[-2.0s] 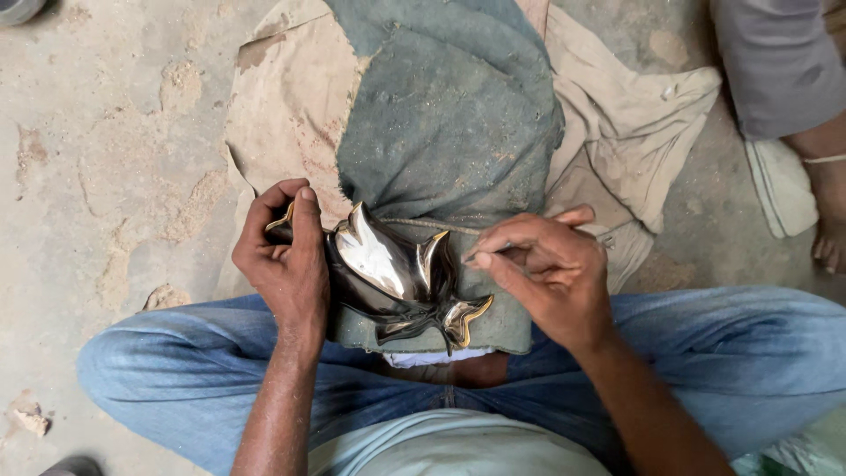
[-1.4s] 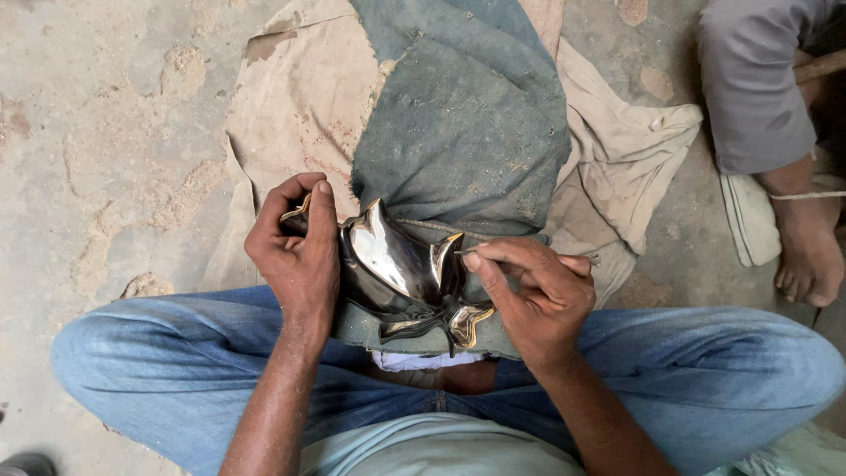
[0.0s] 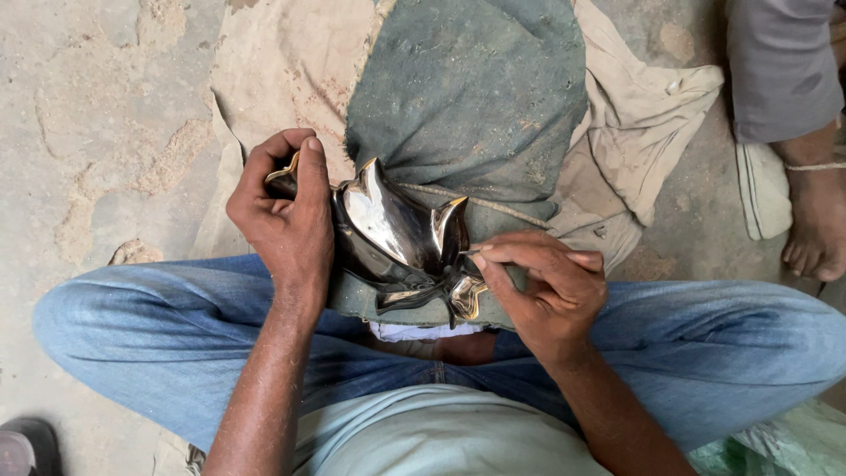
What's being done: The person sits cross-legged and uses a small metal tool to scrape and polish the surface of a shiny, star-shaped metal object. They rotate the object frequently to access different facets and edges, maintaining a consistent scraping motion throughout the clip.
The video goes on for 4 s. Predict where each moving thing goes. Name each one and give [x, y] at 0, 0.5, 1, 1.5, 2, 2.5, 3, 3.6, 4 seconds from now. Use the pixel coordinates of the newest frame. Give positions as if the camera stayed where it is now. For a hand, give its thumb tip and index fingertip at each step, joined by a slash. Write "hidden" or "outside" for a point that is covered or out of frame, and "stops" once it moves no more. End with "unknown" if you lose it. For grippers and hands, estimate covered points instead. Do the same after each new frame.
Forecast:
shiny dark star-shaped metal ornament: [383, 241] [384, 238] [386, 238] [370, 273] [396, 316] [403, 315] [405, 314] [415, 315] [412, 316]
small thin metal scraping tool: [484, 251] [481, 265] [483, 270] [558, 218] [553, 290] [498, 307] [498, 300] [491, 287] [492, 299]
left hand: [310, 144]/[308, 137] [310, 144]/[308, 134] [313, 142]/[312, 136] [308, 251]/[272, 215] [371, 363]/[292, 294] [366, 368]/[347, 339] [393, 366]/[368, 330] stops
right hand: [478, 260]/[491, 254] [479, 271]/[487, 265] [486, 281]/[488, 267] [579, 208]/[587, 194] [571, 297]/[589, 293] [491, 315]/[495, 294] [504, 305]/[517, 291] [489, 297]/[501, 286] [495, 305]/[500, 296]

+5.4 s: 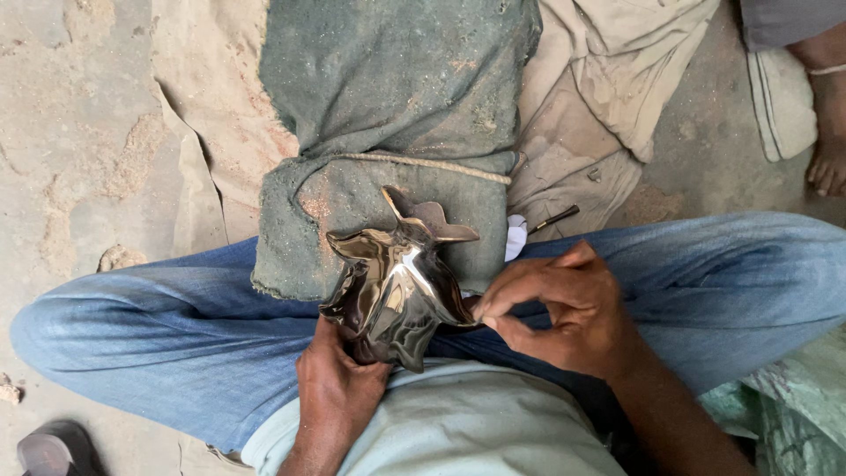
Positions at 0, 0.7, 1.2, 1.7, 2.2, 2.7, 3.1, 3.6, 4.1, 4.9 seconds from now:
shiny dark star-shaped metal ornament: [394, 291] [414, 279] [418, 277] [410, 279] [404, 278] [410, 278] [414, 278] [334, 215] [339, 153] [370, 136]
small thin metal scraping tool: [485, 315] [465, 243] [465, 244] [474, 267] [484, 293] [494, 306] [505, 263] [466, 264] [436, 232] [433, 217]
left hand: [394, 339]/[358, 308] [392, 343]/[357, 298] [397, 344]/[357, 292] [405, 341]/[363, 296] [400, 339]/[359, 300] [408, 337]/[365, 289] [425, 356]/[383, 303] [253, 227]/[221, 218] [263, 89]/[271, 75] [310, 20]/[326, 11]
right hand: [492, 327]/[498, 319] [469, 256]/[475, 244] [469, 253]/[473, 239] [482, 273]/[488, 265] [490, 300]/[498, 292] [502, 305]/[513, 295] [511, 269]/[522, 260] [466, 272]/[477, 263] [439, 242]/[444, 227] [442, 228]/[442, 214]

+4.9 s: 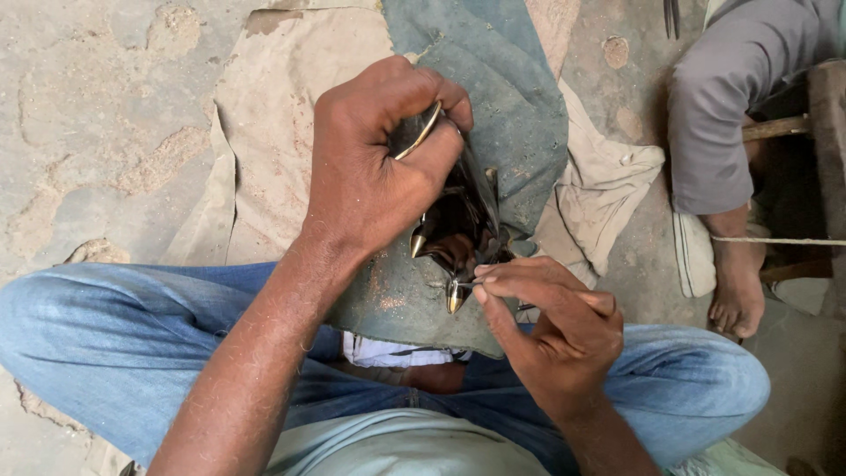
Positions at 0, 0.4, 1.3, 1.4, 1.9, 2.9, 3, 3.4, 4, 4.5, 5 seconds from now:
shiny dark star-shaped metal ornament: [456, 212] [454, 209] [441, 182] [440, 182] [436, 179] [417, 196] [416, 195] [420, 197] [419, 193] stops
small thin metal scraping tool: [477, 283] [477, 281] [452, 264] [451, 265] [452, 268] [453, 276] [451, 274] [440, 272] [449, 272] [437, 272] [439, 272]
left hand: [441, 126]/[457, 125] [440, 128]/[458, 119] [446, 93]/[462, 95] [444, 94]/[459, 96] [438, 90]/[455, 94] [391, 116]/[402, 116] [389, 116]/[402, 118] [395, 119]/[409, 120] [395, 111]/[408, 113] [389, 108]/[403, 110] [392, 104]/[407, 108]
right hand: [479, 293]/[490, 282] [481, 295]/[492, 284] [454, 274]/[458, 263] [452, 276]/[457, 263] [452, 278]/[462, 270] [442, 282]/[453, 268] [442, 282]/[453, 264] [441, 278]/[450, 265] [451, 276]/[460, 268] [437, 282]/[446, 277] [437, 283]/[445, 276]

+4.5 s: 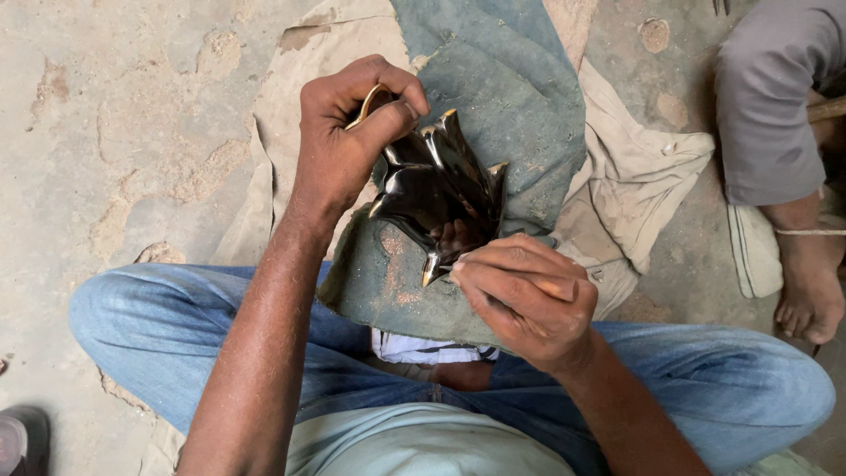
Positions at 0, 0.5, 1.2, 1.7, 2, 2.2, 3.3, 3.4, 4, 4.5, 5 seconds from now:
shiny dark star-shaped metal ornament: [434, 186] [434, 186] [435, 184] [419, 259] [409, 289] [417, 292] [435, 292] [435, 293] [432, 288] [427, 285] [394, 251]
small thin metal scraping tool: [455, 267] [456, 268] [460, 274] [508, 231] [487, 243] [484, 240] [489, 227] [488, 232] [495, 224] [499, 226] [505, 233]
left hand: [405, 110]/[418, 110] [407, 105]/[422, 108] [405, 104]/[419, 108] [366, 277]/[365, 259] [375, 318]/[353, 285] [387, 321]/[369, 309] [415, 327]/[408, 307] [415, 328]/[408, 307] [404, 316]/[400, 300] [394, 307]/[384, 293] [351, 171]/[339, 158]
right hand: [455, 278]/[462, 272] [456, 279]/[462, 271] [458, 294]/[463, 286] [523, 238]/[531, 224] [490, 251]/[505, 240] [482, 246]/[496, 237] [492, 235]/[501, 223] [492, 241]/[500, 230] [499, 232]/[510, 225] [504, 232]/[510, 227] [514, 233]/[518, 219]

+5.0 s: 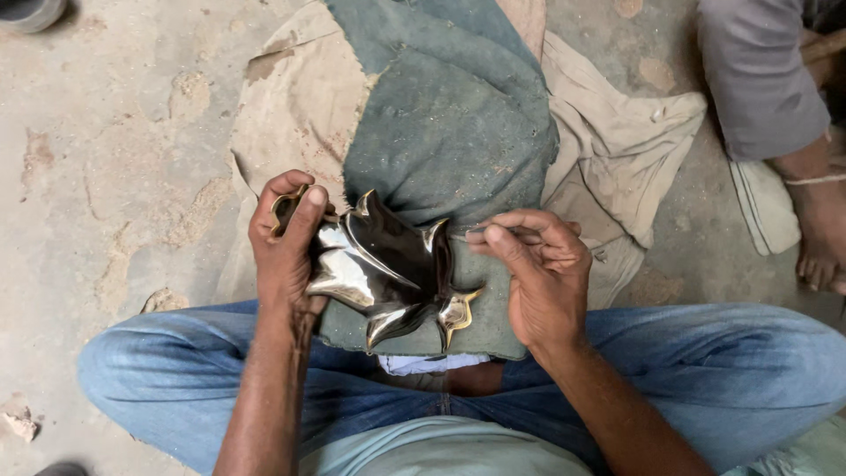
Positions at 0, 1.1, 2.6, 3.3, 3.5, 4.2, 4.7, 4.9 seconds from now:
shiny dark star-shaped metal ornament: [379, 268] [397, 272] [397, 266] [396, 267] [394, 267] [390, 263] stops
small thin metal scraping tool: [486, 235] [483, 257] [474, 257] [470, 251] [469, 260] [468, 273] [463, 269] [462, 267]
left hand: [323, 195]/[310, 183] [359, 189]/[363, 170] [348, 172]/[351, 153] [345, 176]/[348, 156] [345, 174]/[349, 157] [343, 177]/[348, 162] stops
right hand: [496, 234]/[498, 220] [486, 265]/[495, 249] [477, 267]/[484, 256] [474, 257]/[477, 244] [475, 264]/[478, 253] [470, 280]/[477, 268] [466, 273]/[468, 262] [467, 272]/[470, 260]

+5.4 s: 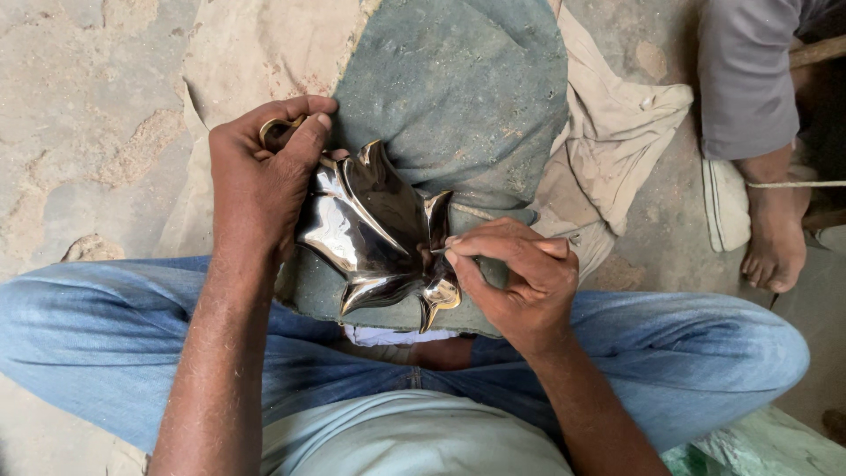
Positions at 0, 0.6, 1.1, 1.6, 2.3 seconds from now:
shiny dark star-shaped metal ornament: [366, 226] [368, 226] [371, 233] [381, 239] [378, 240]
small thin metal scraping tool: [451, 247] [448, 260] [468, 226] [486, 221] [483, 220]
right hand: [453, 255]/[459, 245] [451, 265]/[458, 257] [463, 233]/[473, 219] [469, 225]/[479, 206] [471, 225]/[480, 208]

